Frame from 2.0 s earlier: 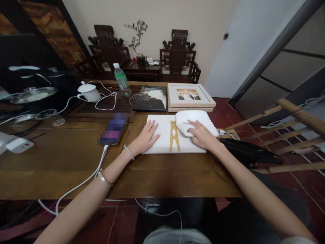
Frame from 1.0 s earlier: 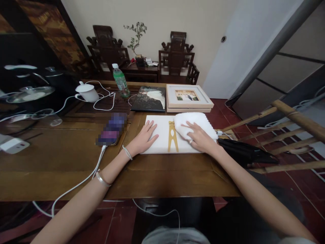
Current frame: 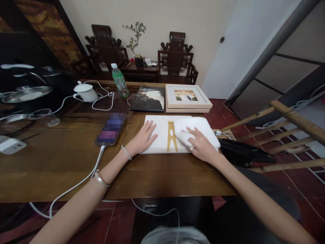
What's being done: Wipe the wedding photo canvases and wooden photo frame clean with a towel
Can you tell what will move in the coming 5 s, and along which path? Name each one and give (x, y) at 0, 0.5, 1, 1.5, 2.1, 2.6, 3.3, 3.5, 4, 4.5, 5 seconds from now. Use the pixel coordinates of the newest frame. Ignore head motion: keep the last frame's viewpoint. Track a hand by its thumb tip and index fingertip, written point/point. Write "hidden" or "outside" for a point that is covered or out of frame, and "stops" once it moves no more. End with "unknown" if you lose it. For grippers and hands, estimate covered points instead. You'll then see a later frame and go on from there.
white folded towel: (196, 131) (196, 130) (198, 141) (191, 120) (203, 149) (182, 125) (178, 121) (179, 131) (178, 127) (180, 146) (174, 121)
left hand: (157, 135)/(156, 125) (157, 136)/(156, 125) (157, 135)/(157, 125) (157, 135)/(156, 125) (157, 135)/(156, 125) (157, 132)/(157, 124) (155, 132)/(157, 124) (154, 132)/(156, 124) (154, 133)/(157, 124) (154, 133)/(156, 124) (154, 128)/(156, 121)
right hand: (191, 146)/(186, 146) (193, 145)/(186, 145) (198, 160)/(191, 164) (191, 132)/(182, 130) (209, 170)/(197, 172) (178, 138)/(169, 135) (173, 133)/(164, 131) (171, 147)/(164, 145) (175, 139)/(166, 138) (170, 164)/(165, 162) (162, 131)/(159, 127)

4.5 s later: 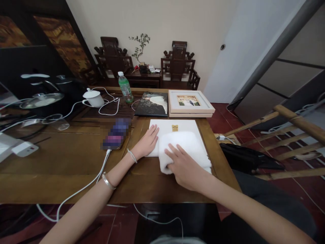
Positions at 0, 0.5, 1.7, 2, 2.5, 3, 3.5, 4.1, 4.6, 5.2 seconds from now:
white folded towel: (183, 150) (177, 126) (173, 120) (196, 124) (204, 141) (197, 127) (201, 136) (202, 141) (197, 129) (205, 142)
right hand: (173, 169)/(169, 167) (165, 136)/(162, 132) (166, 122)/(163, 124) (197, 127)/(191, 128) (209, 154)/(202, 155) (199, 137)/(193, 138) (205, 147)/(198, 149) (206, 155)/(196, 156) (200, 137)/(196, 139) (210, 154)/(204, 157)

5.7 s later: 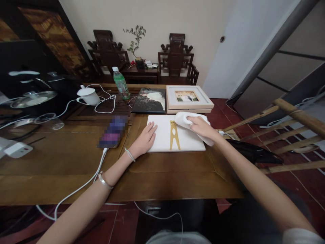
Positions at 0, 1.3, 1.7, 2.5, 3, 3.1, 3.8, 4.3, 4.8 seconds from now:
white folded towel: (193, 123) (182, 137) (177, 132) (174, 134) (164, 130) (166, 136) (160, 116) (193, 118) (201, 137)
right hand: (193, 126)/(187, 127) (175, 153)/(166, 152) (174, 143)/(166, 142) (173, 148)/(164, 147) (160, 147)/(153, 147) (161, 153)/(155, 155) (153, 119)/(150, 121) (193, 118)/(188, 120) (207, 147)/(203, 149)

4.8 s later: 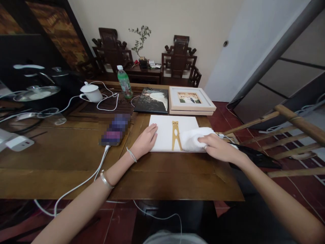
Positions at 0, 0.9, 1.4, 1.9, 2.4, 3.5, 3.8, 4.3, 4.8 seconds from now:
white folded towel: (203, 139) (203, 138) (195, 121) (203, 136) (195, 126) (179, 123) (180, 131) (180, 133) (178, 136)
right hand: (208, 149)/(205, 150) (206, 151)/(198, 154) (194, 126)/(191, 127) (204, 146)/(198, 147) (195, 131)/(193, 132) (175, 130)/(169, 129) (175, 142)/(168, 139) (176, 145)/(169, 143) (175, 149)/(167, 147)

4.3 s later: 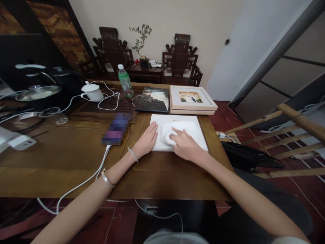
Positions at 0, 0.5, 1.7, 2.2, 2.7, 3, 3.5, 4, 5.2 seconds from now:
white folded towel: (181, 133) (180, 135) (176, 140) (165, 114) (197, 117) (208, 139) (197, 121) (204, 134) (210, 149)
right hand: (177, 144)/(170, 142) (176, 148)/(168, 147) (172, 152)/(167, 156) (158, 117)/(156, 117) (196, 116)/(192, 118) (210, 147)/(206, 149) (197, 124)/(195, 125) (204, 143)/(200, 144) (212, 162)/(206, 164)

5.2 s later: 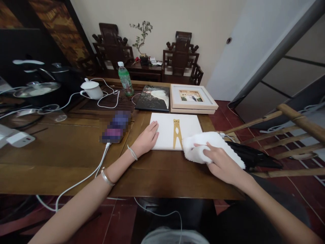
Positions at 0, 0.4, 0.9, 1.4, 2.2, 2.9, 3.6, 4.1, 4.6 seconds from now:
white folded towel: (210, 148) (197, 123) (186, 135) (181, 127) (182, 137) (175, 139) (168, 112) (201, 125) (206, 134)
right hand: (212, 162)/(206, 163) (193, 124)/(191, 125) (183, 146)/(175, 146) (176, 134)/(170, 134) (177, 145)/(171, 145) (170, 150)/(164, 152) (159, 111)/(158, 110) (200, 127)/(195, 129) (204, 140)/(201, 143)

